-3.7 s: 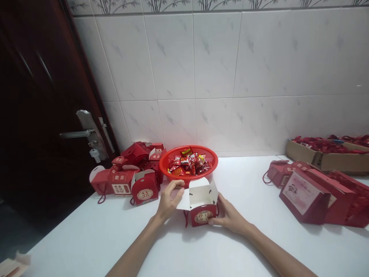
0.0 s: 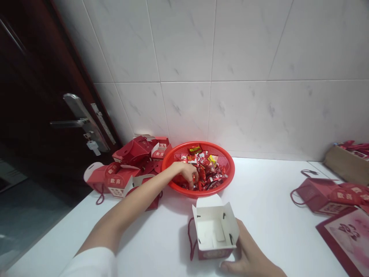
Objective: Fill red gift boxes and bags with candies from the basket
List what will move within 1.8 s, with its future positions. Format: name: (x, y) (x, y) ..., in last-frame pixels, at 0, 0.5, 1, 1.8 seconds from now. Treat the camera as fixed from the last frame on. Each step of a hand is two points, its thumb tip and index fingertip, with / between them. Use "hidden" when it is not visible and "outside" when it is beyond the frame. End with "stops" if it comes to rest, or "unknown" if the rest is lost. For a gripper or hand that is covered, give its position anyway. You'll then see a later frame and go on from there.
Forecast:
left hand: (190, 192)/(195, 186) (198, 175)/(195, 173) (202, 167)/(191, 167) (213, 151)/(210, 153)

